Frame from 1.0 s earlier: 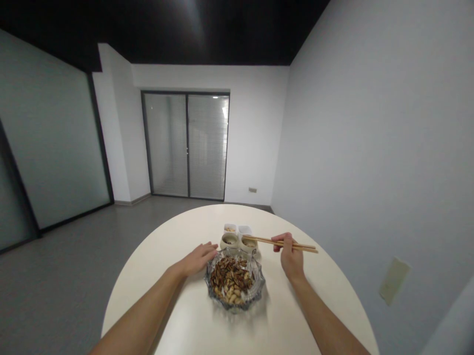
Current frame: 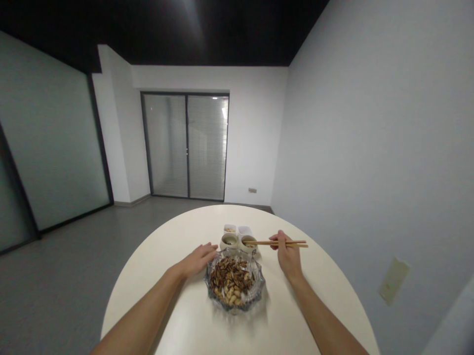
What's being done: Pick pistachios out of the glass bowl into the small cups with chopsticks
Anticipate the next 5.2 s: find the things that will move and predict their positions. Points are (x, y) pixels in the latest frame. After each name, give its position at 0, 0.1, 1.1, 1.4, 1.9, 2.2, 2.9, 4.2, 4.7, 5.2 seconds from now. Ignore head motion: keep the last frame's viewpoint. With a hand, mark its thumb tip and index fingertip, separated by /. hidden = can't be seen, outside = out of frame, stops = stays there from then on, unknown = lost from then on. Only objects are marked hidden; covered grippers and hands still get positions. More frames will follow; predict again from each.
pair of wooden chopsticks: (276, 243) (275, 242) (281, 241) (275, 240) (277, 247) (263, 253) (265, 251) (265, 252) (270, 250) (281, 241)
right hand: (279, 230)/(270, 241) (278, 229)/(270, 240) (283, 227)/(273, 233) (273, 229)/(266, 237) (281, 233)/(271, 246) (263, 239)/(257, 254) (265, 238)/(257, 249) (266, 236)/(259, 245) (271, 234)/(261, 242) (284, 229)/(273, 231)

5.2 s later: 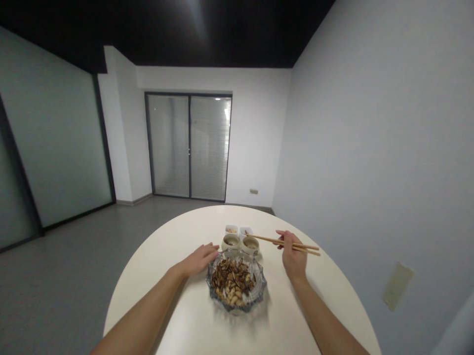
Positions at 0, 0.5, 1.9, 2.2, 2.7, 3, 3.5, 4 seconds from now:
pair of wooden chopsticks: (283, 243) (279, 242) (263, 253) (267, 250) (281, 243) (280, 243) (283, 246) (277, 253)
right hand: (286, 231)/(275, 232) (278, 231)/(269, 234) (262, 238)/(254, 247) (270, 236)/(261, 244) (283, 233)/(274, 238) (280, 233)/(272, 239) (285, 233)/(275, 241) (276, 236)/(269, 248)

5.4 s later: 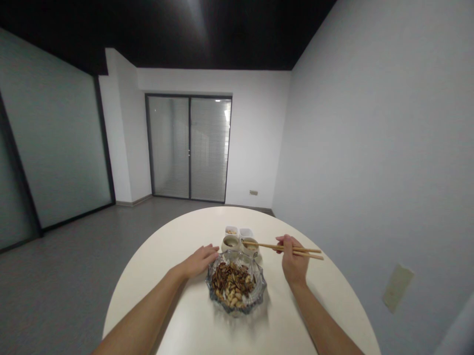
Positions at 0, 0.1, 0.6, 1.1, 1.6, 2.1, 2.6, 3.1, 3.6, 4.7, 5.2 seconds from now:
pair of wooden chopsticks: (283, 248) (284, 247) (278, 243) (285, 250) (283, 260) (278, 262) (281, 259) (287, 252) (279, 239) (265, 230) (257, 262)
pistachio: hidden hidden hidden hidden hidden (248, 280) (247, 278) (246, 264) (241, 250) (234, 232) hidden
right hand: (286, 235)/(275, 240) (287, 234)/(277, 239) (278, 232)/(270, 237) (288, 236)/(277, 244) (285, 241)/(273, 254) (278, 242)/(269, 256) (283, 238)/(272, 250) (302, 231)/(287, 239) (289, 220)/(275, 229) (268, 216)/(259, 223) (250, 249)/(252, 266)

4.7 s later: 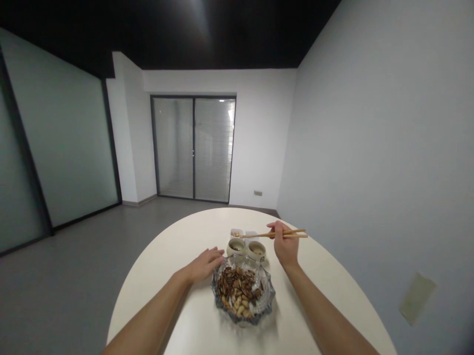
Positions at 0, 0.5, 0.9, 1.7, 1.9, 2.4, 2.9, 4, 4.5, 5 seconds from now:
pair of wooden chopsticks: (273, 235) (266, 270) (268, 277) (273, 271) (273, 271) (271, 274) (272, 269) (291, 252) (288, 252) (282, 259)
right hand: (276, 220)/(267, 228) (259, 256)/(260, 274) (253, 269)/(259, 283) (261, 261)/(273, 279) (261, 262)/(272, 277) (256, 270)/(262, 281) (259, 266)/(263, 277) (282, 242)/(281, 253) (279, 243)/(279, 254) (273, 247)/(273, 265)

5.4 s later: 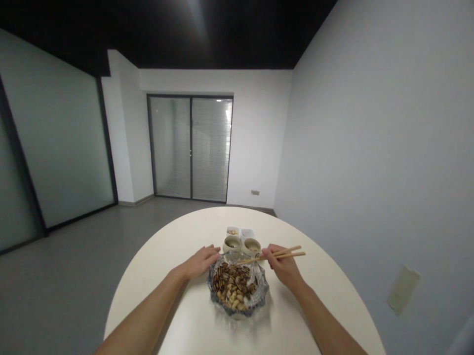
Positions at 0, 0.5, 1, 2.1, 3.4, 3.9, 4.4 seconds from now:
pair of wooden chopsticks: (269, 257) (269, 258) (275, 254) (283, 248) (256, 266) (258, 264) (260, 263)
right hand: (260, 247)/(262, 262) (259, 248)/(259, 261) (266, 243)/(266, 260) (275, 238)/(269, 246) (249, 261)/(252, 275) (249, 258)/(255, 274) (250, 256)/(255, 272)

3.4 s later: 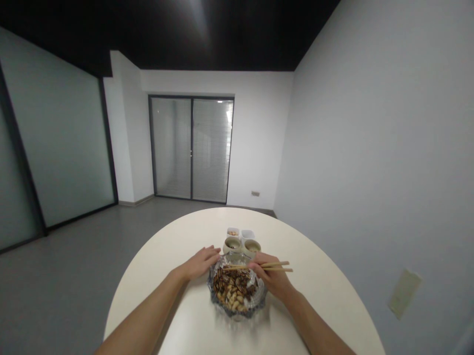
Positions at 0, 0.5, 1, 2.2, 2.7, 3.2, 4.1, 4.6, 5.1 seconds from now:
pair of wooden chopsticks: (257, 267) (259, 265) (261, 264) (279, 249) (282, 248) (263, 261) (265, 260) (284, 249) (280, 247)
small dark seed: hidden hidden hidden hidden hidden hidden (231, 261) (249, 235) (252, 234)
right hand: (250, 262)/(253, 276) (250, 259)/(256, 275) (251, 257)/(256, 273) (273, 242)/(268, 247) (275, 240)/(269, 248) (256, 254)/(252, 265) (258, 252)/(252, 264) (279, 240)/(271, 247) (276, 240)/(270, 247)

